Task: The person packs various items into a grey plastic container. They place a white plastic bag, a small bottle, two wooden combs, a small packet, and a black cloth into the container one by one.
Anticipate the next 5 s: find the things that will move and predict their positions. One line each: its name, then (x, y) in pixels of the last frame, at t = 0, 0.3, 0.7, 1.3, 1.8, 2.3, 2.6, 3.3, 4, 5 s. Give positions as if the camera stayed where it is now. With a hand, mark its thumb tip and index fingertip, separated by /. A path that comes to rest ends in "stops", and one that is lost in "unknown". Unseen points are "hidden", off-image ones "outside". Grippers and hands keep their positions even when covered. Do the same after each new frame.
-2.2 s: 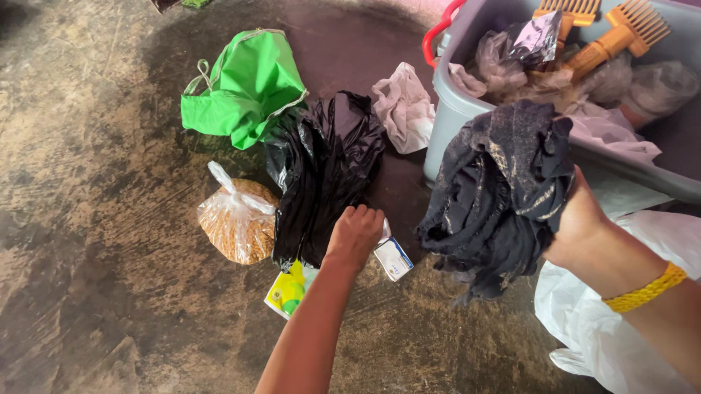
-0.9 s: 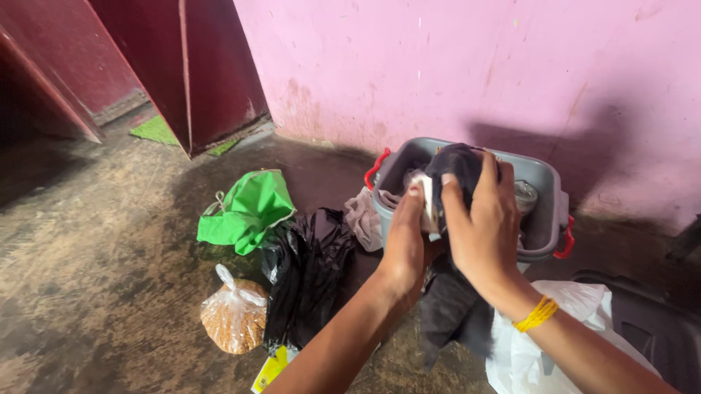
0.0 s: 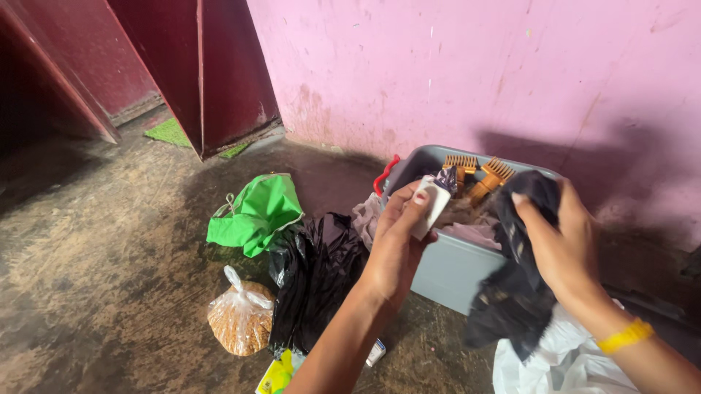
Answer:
black cloth: (520, 263) (472, 222) (493, 243) (493, 233) (477, 238) (447, 238) (462, 257) (462, 216) (458, 267) (435, 238)
white and blue Dove soap box: (430, 208) (432, 210) (433, 212) (446, 228) (429, 233) (438, 236) (444, 239) (472, 248) (451, 225) hidden
left hand: (419, 195)/(431, 186) (439, 204)/(450, 195) (447, 223)/(426, 198) (453, 257)/(443, 210) (443, 255)/(425, 210) (425, 250)/(434, 205) (436, 263)/(450, 203) (457, 276)/(428, 206) (451, 252)/(438, 200) (415, 241)/(410, 200)
right hand: (512, 195)/(534, 181) (457, 221)/(480, 194) (498, 190)/(514, 179) (479, 196)/(503, 187) (466, 213)/(489, 196) (438, 221)/(454, 187) (480, 203)/(456, 202) (474, 205)/(454, 205) (464, 205)/(462, 189) (427, 226)/(439, 187)

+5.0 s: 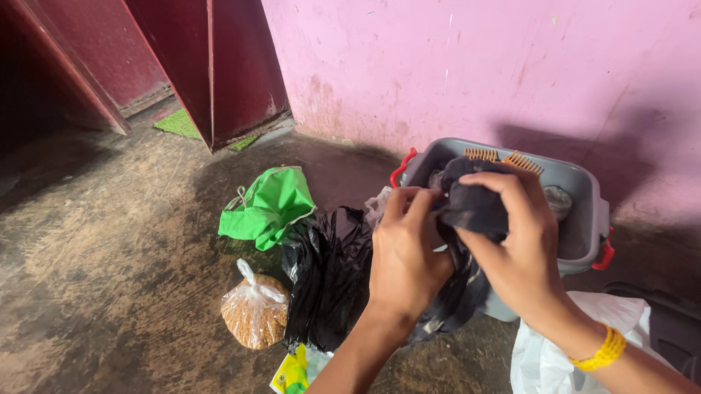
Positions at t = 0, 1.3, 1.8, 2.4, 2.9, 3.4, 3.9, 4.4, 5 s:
black cloth: (469, 235) (475, 220) (559, 229) (557, 264) (511, 275) (505, 271) (508, 265) (508, 268) (517, 270)
white and blue Dove soap box: hidden (434, 217) (456, 207) (445, 181) (430, 183) (469, 163) (466, 181) (470, 174) (473, 178)
left hand: (446, 237)/(440, 195) (437, 233)/(421, 176) (464, 208)/(433, 168) (441, 179)/(419, 153) (424, 184)/(412, 171) (468, 172)/(456, 152) (458, 183)/(445, 178) (449, 170)/(452, 149) (424, 271)/(440, 236)
right hand: (459, 223)/(474, 181) (459, 201)/(484, 177) (554, 181)/(580, 157) (566, 216)/(571, 210) (510, 227)/(525, 214) (505, 225)/(523, 205) (505, 229)/(523, 206) (506, 224)/(519, 204) (520, 220)/(536, 208)

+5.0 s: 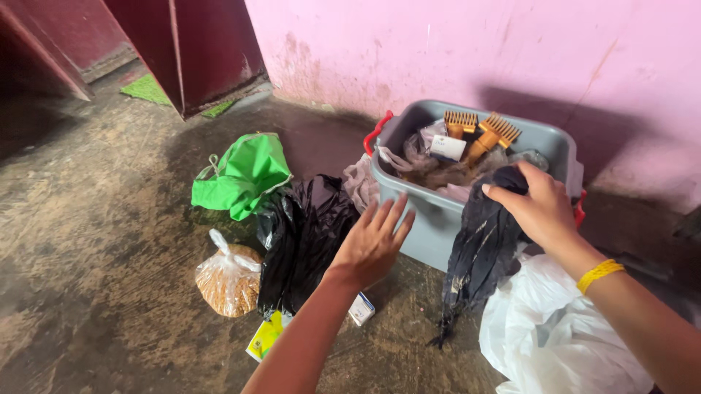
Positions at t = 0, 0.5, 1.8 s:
black cloth: (484, 241) (422, 218) (429, 253)
left hand: (395, 243)/(411, 207) (425, 240)/(404, 193) (394, 259)/(400, 227)
right hand: (489, 190)/(506, 178) (441, 175)/(431, 175) (449, 218)/(435, 222)

